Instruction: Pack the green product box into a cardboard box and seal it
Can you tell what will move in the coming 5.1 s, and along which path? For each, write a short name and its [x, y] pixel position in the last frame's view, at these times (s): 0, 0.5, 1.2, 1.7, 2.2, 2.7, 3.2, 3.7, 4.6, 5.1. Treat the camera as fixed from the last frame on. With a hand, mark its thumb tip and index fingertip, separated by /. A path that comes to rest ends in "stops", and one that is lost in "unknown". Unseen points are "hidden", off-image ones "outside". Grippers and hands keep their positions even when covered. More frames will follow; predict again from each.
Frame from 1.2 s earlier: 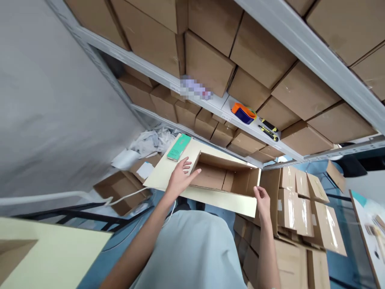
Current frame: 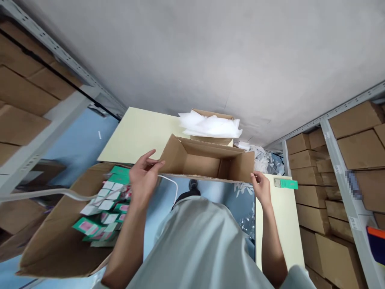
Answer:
long brown cardboard box: [208, 160] [195, 142] [197, 143] [199, 142] [200, 144] [198, 143] [191, 127] stops
white foam sheet: hidden hidden [214, 111] [213, 152] [202, 150] [202, 150] [202, 150] hidden hidden hidden
white foam sheet: hidden hidden hidden hidden hidden [208, 121] [206, 99] [225, 92] [185, 142] [198, 176]
left hand: [165, 160]/[157, 150] [159, 146]/[154, 135] [169, 136]/[163, 125] [169, 134]/[166, 127] [170, 134]/[166, 128] [171, 134]/[166, 127] [195, 114]/[192, 100] [214, 124]/[212, 103] [174, 139]/[175, 134] [174, 136]/[177, 134]
right hand: [251, 173]/[250, 174] [238, 145]/[242, 146] [217, 111]/[218, 115] [220, 152]/[217, 151] [206, 121]/[204, 123] [208, 119]/[207, 123] [217, 105]/[216, 111] [228, 107]/[228, 114] [194, 139]/[189, 141] [209, 121]/[207, 125]

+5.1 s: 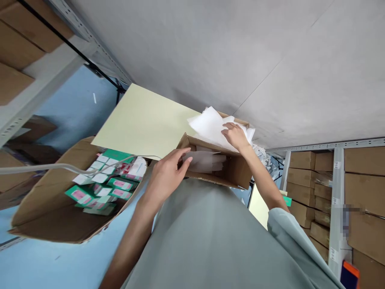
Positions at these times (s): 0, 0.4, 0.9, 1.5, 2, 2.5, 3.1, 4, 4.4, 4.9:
long brown cardboard box: [214, 163] [214, 163] [214, 163] [214, 163] [220, 178] [277, 245] [292, 279] [291, 259] [290, 260] [308, 276]
green product box: [286, 201] [286, 201] [286, 201] [286, 201] [286, 201] [286, 201] [286, 201] [278, 196] [271, 193] [298, 204]
white foam sheet: [224, 132] [237, 159] [221, 169] [274, 273] stops
left hand: [189, 158]/[191, 150] [225, 167]/[220, 139] [217, 165]/[219, 162] [176, 155]/[170, 141] [184, 158]/[180, 138] [268, 208]/[268, 194] [301, 248]/[301, 238] [286, 203]/[284, 204] [281, 208]/[280, 195] [324, 238]/[314, 219]
right hand: [226, 132]/[222, 135] [240, 147]/[235, 145] [222, 174]/[216, 164] [249, 177]/[251, 179] [253, 203]/[250, 208] outside outside outside outside outside

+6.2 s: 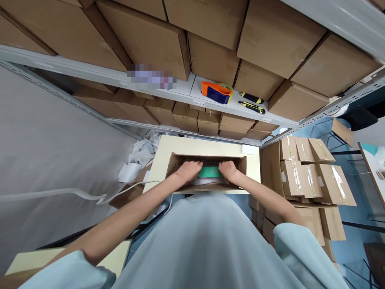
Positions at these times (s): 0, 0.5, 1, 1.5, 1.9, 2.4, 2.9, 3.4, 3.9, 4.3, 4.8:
long brown cardboard box: [206, 172] [206, 172] [206, 172] [209, 174] [164, 224] outside outside hidden hidden hidden hidden
green product box: [209, 172] outside stops
left hand: [197, 173]/[202, 168] [209, 145]/[214, 147] [207, 150]/[211, 148] [167, 178]/[158, 171] [87, 274]/[76, 265] unknown

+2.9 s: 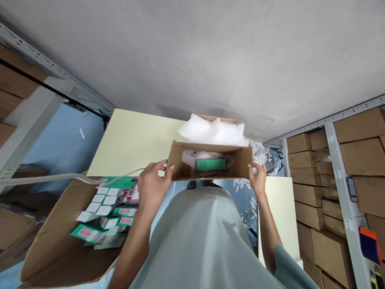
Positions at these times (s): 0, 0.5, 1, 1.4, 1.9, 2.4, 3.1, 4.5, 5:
long brown cardboard box: [209, 161] [220, 160] [213, 158] stops
white foam sheet: hidden [223, 124] [225, 115] [247, 137] [209, 148] [216, 145] stops
white foam sheet: hidden hidden hidden hidden hidden [213, 130] [220, 121] [212, 158] [238, 206]
left hand: [172, 165]/[170, 161] [200, 141]/[199, 136] [209, 147]/[199, 132] [212, 156]/[213, 143] [194, 162]/[199, 158] [199, 147]/[201, 141] [214, 143]/[207, 124] [205, 168]/[209, 162] [174, 162]/[159, 155]
right hand: [249, 164]/[248, 167] [223, 134]/[216, 129] [230, 120]/[228, 121] [225, 162]/[225, 163] [216, 161]/[213, 158] [221, 129]/[218, 131] [238, 124]/[236, 123] [228, 165]/[221, 163] [248, 167]/[249, 171]

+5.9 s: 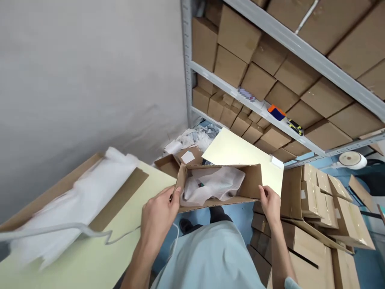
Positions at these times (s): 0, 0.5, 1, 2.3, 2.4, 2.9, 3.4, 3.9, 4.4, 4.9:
long brown cardboard box: [220, 185] [257, 155] [256, 142] [253, 143] [254, 144] [253, 144] [252, 146] [250, 147] [253, 143] [251, 143]
left hand: [177, 190]/[178, 198] [233, 147]/[230, 150] [236, 133]/[233, 134] [241, 149]/[236, 144] [241, 146]/[233, 137] [242, 143]/[234, 135] [237, 143]/[233, 140] [235, 144]/[234, 140] [237, 139]/[236, 138] [268, 114]/[270, 116]
right hand: [260, 185]/[259, 194] [283, 166]/[277, 176] [276, 153]/[272, 161] [272, 140]/[269, 145] [273, 141]/[269, 145] [269, 148]/[266, 152] [266, 153]/[266, 155] [264, 156]/[264, 156] [265, 153]/[265, 154] [275, 115]/[277, 113]

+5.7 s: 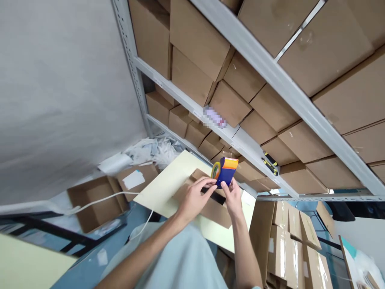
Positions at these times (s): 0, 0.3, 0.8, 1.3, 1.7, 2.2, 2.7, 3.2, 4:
orange and blue tape dispenser: [225, 171] [219, 180] [204, 189] [206, 193] [213, 197] [211, 211] [231, 201] [222, 197] [217, 198]
left hand: [214, 184]/[215, 182] [207, 195]/[205, 193] [176, 188]/[179, 170] [175, 183]/[182, 187] [177, 187]/[186, 196] [184, 197]/[184, 205] [186, 180]/[183, 187] [184, 175]/[180, 181] [185, 183]/[182, 180]
right hand: [224, 179]/[223, 174] [211, 193]/[209, 186] [196, 208]/[201, 204] [205, 209]/[205, 206] [209, 211]/[214, 213] [212, 229]/[220, 231] [229, 210]/[237, 214] [221, 200]/[224, 206] [215, 201]/[220, 208]

